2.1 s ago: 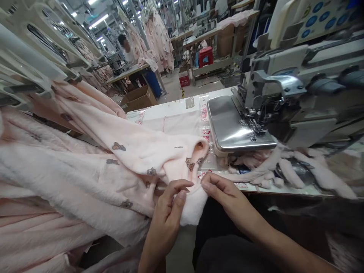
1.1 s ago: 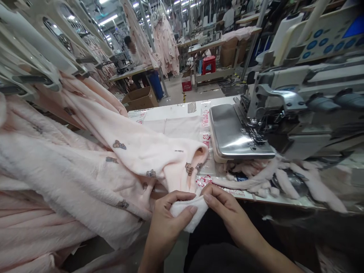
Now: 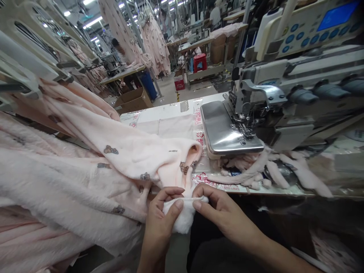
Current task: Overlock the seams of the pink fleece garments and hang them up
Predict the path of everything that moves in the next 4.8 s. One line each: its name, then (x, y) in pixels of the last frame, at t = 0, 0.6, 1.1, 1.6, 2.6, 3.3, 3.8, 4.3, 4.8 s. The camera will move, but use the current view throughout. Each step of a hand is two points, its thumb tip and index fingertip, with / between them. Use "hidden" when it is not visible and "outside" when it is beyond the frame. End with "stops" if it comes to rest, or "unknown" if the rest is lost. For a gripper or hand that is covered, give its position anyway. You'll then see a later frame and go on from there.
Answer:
left hand: (185, 200)/(182, 193) (190, 202)/(184, 192) (191, 198)/(186, 193) (187, 192)/(185, 187) (180, 190)/(178, 187) (191, 197)/(188, 204) (184, 196)/(190, 194) (196, 202)/(193, 195) (197, 205)/(194, 198)
right hand: (192, 199)/(197, 205) (193, 197)/(198, 202) (191, 193)/(197, 201) (192, 201)/(197, 198) (189, 199)/(193, 198) (189, 194)/(191, 196) (197, 186)/(198, 186) (202, 190)/(204, 189) (205, 188)/(206, 187)

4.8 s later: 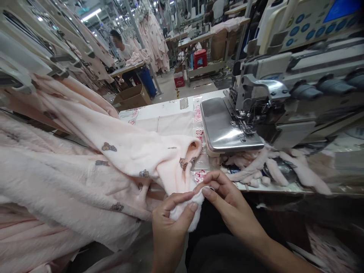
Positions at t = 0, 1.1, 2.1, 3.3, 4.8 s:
pink fleece garment with bear print: (138, 148) (137, 149) (137, 148) (136, 149) (149, 141)
left hand: (196, 202)/(193, 196) (196, 204)/(195, 196) (190, 193)/(192, 186) (192, 191)/(193, 185) (198, 179)/(204, 184)
right hand: (204, 186)/(205, 185) (202, 187)/(204, 188) (205, 194)/(201, 188) (210, 197)/(198, 198) (215, 177)/(215, 187)

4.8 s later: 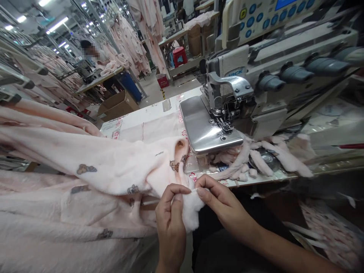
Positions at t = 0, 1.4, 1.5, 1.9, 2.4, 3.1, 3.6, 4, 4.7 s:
left hand: (181, 192)/(188, 195) (193, 200)/(194, 196) (193, 201)/(193, 197) (193, 201)/(193, 196) (193, 202)/(194, 196) (194, 202)/(194, 195) (193, 204)/(193, 197) (192, 204)/(193, 197) (194, 206)/(193, 200)
right hand: (197, 186)/(199, 197) (197, 192)/(203, 203) (197, 193)/(203, 204) (196, 191)/(202, 203) (195, 191)/(202, 202) (194, 193)/(204, 205) (195, 194)/(203, 207) stops

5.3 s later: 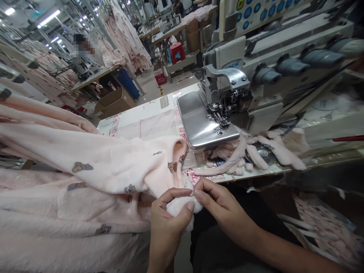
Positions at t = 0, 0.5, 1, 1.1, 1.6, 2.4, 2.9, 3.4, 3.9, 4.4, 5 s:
pink fleece garment with bear print: (117, 159) (117, 159) (117, 159) (117, 159) (116, 162) (112, 155) (104, 161) (104, 164) (101, 170) (105, 169) (109, 167)
left hand: (192, 202)/(191, 194) (191, 199)/(187, 192) (189, 198)/(184, 192) (189, 198)/(183, 192) (184, 193)/(179, 187) (191, 184)/(180, 177) (190, 188)/(177, 178) (175, 183)/(169, 173) (158, 188)/(160, 179) (181, 202)/(185, 200) (179, 196)/(184, 210)
right hand: (194, 190)/(200, 204) (191, 188)/(199, 202) (191, 202)/(194, 203) (192, 203)/(194, 203) (188, 198)/(190, 195) (273, 79)/(270, 66) (268, 79)/(271, 71) (229, 155)/(225, 140) (187, 188)/(179, 179) (186, 184)/(193, 196) (183, 195)/(187, 199)

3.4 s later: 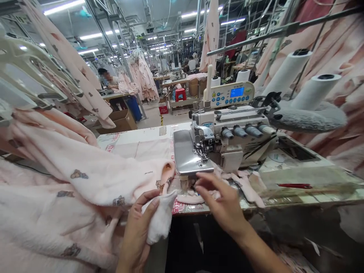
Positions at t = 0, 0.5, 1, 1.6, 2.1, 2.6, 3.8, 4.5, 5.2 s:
left hand: (161, 198)/(157, 191) (147, 200)/(149, 194) (163, 215)/(166, 215) (162, 210)/(163, 227) (157, 209)/(158, 218) (152, 229)/(155, 223) (117, 235)/(106, 224) (91, 227)/(120, 199) (94, 223)/(128, 192)
right hand: (203, 182)/(201, 170) (170, 203)/(164, 196) (169, 200)/(173, 212) (165, 211)/(167, 216) (169, 206)/(169, 210) (176, 238)/(173, 241) (154, 256)/(149, 249) (160, 199)/(168, 214) (161, 205)/(169, 220)

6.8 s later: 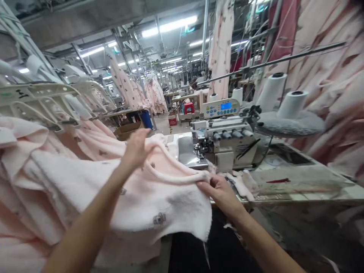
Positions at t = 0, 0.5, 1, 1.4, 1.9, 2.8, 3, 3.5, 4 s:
pink fleece garment with bear print: (97, 193) (153, 147) (168, 133) (172, 132) (168, 133) (170, 135) (171, 135) (163, 140) (158, 146)
left hand: (158, 145)/(156, 134) (196, 163)/(196, 167) (197, 160)/(198, 161) (197, 156)/(197, 159) (197, 156)/(197, 159) (195, 152)/(195, 153) (195, 152)/(193, 153) (193, 149)/(192, 149) (189, 140)/(188, 141)
right hand: (195, 183)/(194, 188) (202, 177)/(200, 175) (207, 173)/(201, 161) (208, 166)/(203, 158) (208, 167)/(203, 159) (212, 171)/(205, 171) (214, 176)/(206, 172) (216, 172)/(208, 164) (213, 156)/(208, 154)

